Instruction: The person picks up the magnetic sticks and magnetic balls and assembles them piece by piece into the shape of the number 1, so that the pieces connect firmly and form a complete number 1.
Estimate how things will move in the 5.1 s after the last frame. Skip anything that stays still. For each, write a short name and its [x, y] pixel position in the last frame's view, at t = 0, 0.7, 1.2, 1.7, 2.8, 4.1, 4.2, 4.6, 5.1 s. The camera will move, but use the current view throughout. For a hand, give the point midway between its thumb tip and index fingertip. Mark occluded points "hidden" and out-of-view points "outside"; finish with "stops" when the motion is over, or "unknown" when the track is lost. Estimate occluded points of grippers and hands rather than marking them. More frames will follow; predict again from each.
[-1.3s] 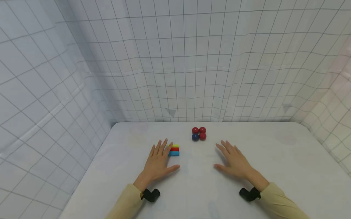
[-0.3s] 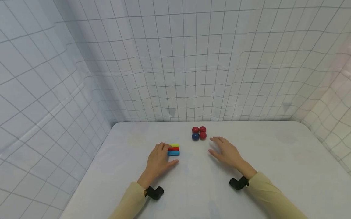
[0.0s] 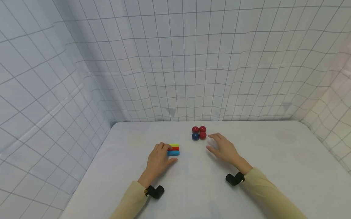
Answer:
light blue magnetic stick: [174, 153] [174, 153] [174, 153] [174, 153] [175, 154] [180, 155] [180, 155] [183, 156] [189, 156]
red magnetic ball: [203, 136] [203, 136] [203, 136] [203, 135] [206, 139] [209, 142] stops
left hand: [168, 155] [169, 155] [169, 155] [169, 154] [170, 155] [174, 156] [175, 157] [179, 157] [184, 157]
right hand: [202, 141] [198, 136] [196, 135] [195, 136] [199, 139] [204, 142] stops

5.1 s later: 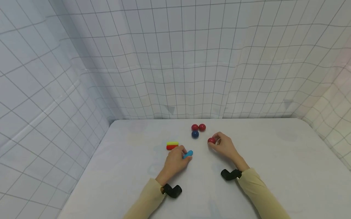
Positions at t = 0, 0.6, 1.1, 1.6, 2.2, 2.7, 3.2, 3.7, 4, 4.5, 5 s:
light blue magnetic stick: [188, 155] [193, 154] [196, 153] [197, 152] [197, 151] [199, 150] [200, 150] stops
left hand: [183, 156] [188, 155] [191, 154] [192, 153] [192, 152] [194, 151] [195, 150] [195, 150] stops

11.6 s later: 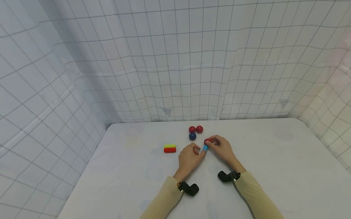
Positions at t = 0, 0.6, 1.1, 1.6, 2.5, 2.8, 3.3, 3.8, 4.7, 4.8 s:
left hand: [197, 150] [193, 144] [189, 136] [188, 135] [188, 135] [188, 135] [188, 135] [188, 136] [189, 140] [189, 140]

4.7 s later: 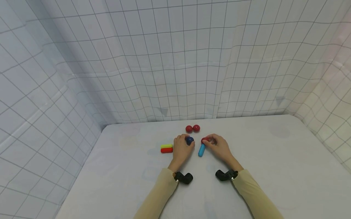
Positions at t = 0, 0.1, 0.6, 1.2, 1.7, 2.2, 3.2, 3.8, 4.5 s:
dark blue magnetic ball: [190, 141] [190, 141] [190, 143] [190, 146] [191, 148] [191, 150] [192, 155] stops
left hand: [186, 139] [186, 140] [187, 143] [187, 145] [187, 148] [187, 150] [188, 155] stops

